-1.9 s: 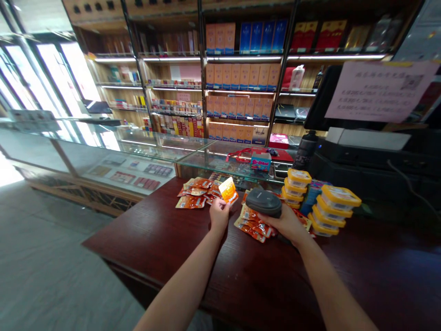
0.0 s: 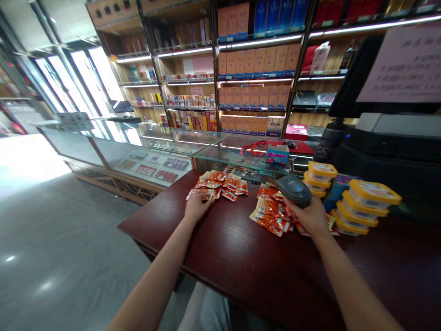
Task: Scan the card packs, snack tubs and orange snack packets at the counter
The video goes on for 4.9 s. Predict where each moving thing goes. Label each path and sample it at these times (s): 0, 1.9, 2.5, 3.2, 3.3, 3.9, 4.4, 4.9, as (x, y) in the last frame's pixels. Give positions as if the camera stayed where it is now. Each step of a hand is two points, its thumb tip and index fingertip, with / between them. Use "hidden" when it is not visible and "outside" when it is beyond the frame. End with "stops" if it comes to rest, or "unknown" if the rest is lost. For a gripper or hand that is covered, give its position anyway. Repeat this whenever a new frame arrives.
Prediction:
grey handheld barcode scanner: (294, 191) hidden (278, 202) (286, 194) (285, 194) (286, 194) (298, 189) (301, 187)
orange snack packet: hidden (247, 190) (242, 192) (233, 188) (217, 184) (202, 191) hidden hidden
left hand: (212, 199)/(210, 195) (237, 184)/(235, 181) (232, 185)/(230, 182) (221, 183)/(216, 181) (206, 183)/(201, 182) (203, 195)/(201, 188) (227, 193)/(227, 183) (261, 200)/(254, 204)

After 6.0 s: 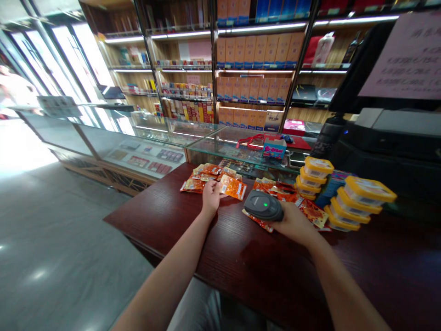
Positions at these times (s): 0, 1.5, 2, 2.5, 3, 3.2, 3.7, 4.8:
grey handheld barcode scanner: (264, 206) (279, 191) (289, 186) (286, 186) (284, 190) (279, 194) (281, 193) (275, 195)
orange snack packet: (233, 188) (195, 187) hidden hidden hidden hidden hidden hidden
orange snack packet: hidden (261, 212) (261, 212) (264, 207) (254, 190) (251, 190) (244, 200) (249, 204)
left hand: (223, 182)/(220, 186) (205, 195)/(203, 184) (252, 204)/(248, 198) (263, 210)/(252, 202) (252, 197)/(245, 189) (245, 192)/(241, 189) (234, 195)/(234, 187) (247, 205)/(236, 197)
right hand: (264, 221)/(259, 210) (272, 202)/(273, 194) (281, 195)/(283, 190) (280, 196)/(280, 193) (276, 201)/(276, 196) (273, 207)/(271, 197) (274, 205)/(274, 200) (269, 207)/(270, 200)

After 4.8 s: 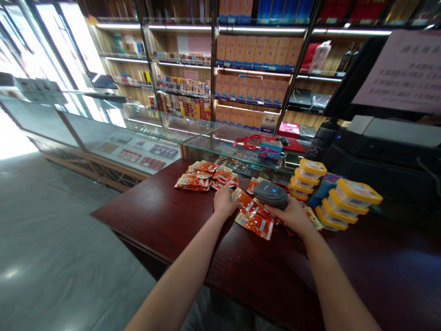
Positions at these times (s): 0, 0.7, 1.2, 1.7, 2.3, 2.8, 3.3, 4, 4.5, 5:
grey handheld barcode scanner: (271, 194) (268, 200) (276, 192) (277, 191) (276, 191) (279, 190) (271, 195) (261, 207) (273, 192) (276, 192)
orange snack packet: (245, 202) (239, 190) (231, 182) (197, 179) (192, 178) (192, 178) hidden hidden hidden hidden
orange snack packet: (255, 224) (255, 224) (255, 224) (255, 224) (255, 224) (265, 223) (239, 193) (231, 192) (231, 193) (203, 165)
left hand: (242, 204)/(232, 195) (235, 194)/(227, 187) (223, 181)/(216, 180) (186, 176)/(182, 175) (209, 184)/(209, 176) (255, 227)/(247, 208) (233, 187)/(230, 189) (223, 182)/(225, 186) (220, 183)/(221, 190) (200, 158)/(199, 159)
right hand: (265, 206)/(265, 199) (264, 213)/(262, 204) (268, 202)/(269, 198) (268, 201)/(269, 196) (268, 201)/(269, 196) (272, 198)/(272, 195) (264, 208)/(263, 202) (260, 221)/(256, 212) (265, 204)/(266, 198) (269, 199)/(270, 194)

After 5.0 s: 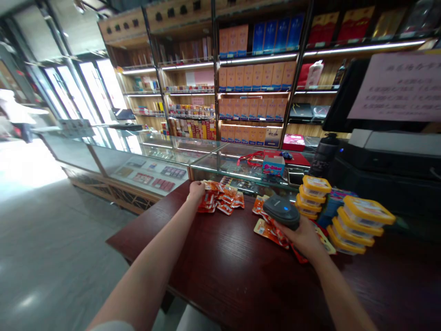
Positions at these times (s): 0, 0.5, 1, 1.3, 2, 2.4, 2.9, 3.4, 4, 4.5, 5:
grey handheld barcode scanner: (282, 212) (283, 212) (309, 201) (317, 199) (308, 200) (294, 206) (280, 213) (290, 206) (296, 205) stops
orange snack packet: hidden hidden (266, 200) (282, 202) (257, 193) (243, 194) (241, 192) (247, 194) (224, 197) (224, 221) (225, 212)
left hand: (207, 180)/(206, 181) (229, 200)/(232, 195) (246, 201)/(246, 197) (273, 201)/(275, 200) (254, 195)/(258, 193) (242, 204)/(247, 202) (240, 202)/(245, 202) (249, 210)/(254, 207) (227, 196)/(230, 195) (224, 227)/(229, 227) (226, 218)/(222, 220)
right hand: (275, 221)/(277, 214) (276, 220)/(278, 214) (295, 208)/(299, 214) (301, 204)/(306, 211) (295, 207)/(298, 212) unknown

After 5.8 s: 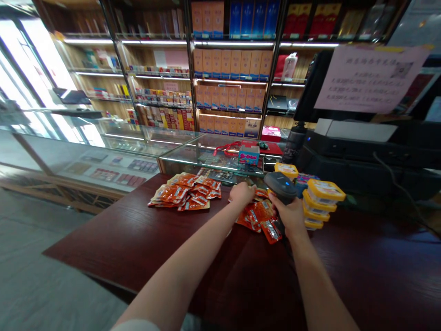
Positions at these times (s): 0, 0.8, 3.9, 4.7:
grey handheld barcode scanner: (281, 187) (251, 200) hidden (269, 190)
orange snack packet: (252, 187) (213, 191) (199, 197) (197, 199)
orange snack packet: hidden hidden (238, 194) (228, 185)
left hand: (255, 189)/(250, 194) (219, 201)/(217, 197) (195, 203)/(198, 206) (227, 192)/(228, 191)
right hand: (268, 194)/(272, 199) (243, 211)/(246, 208) unknown

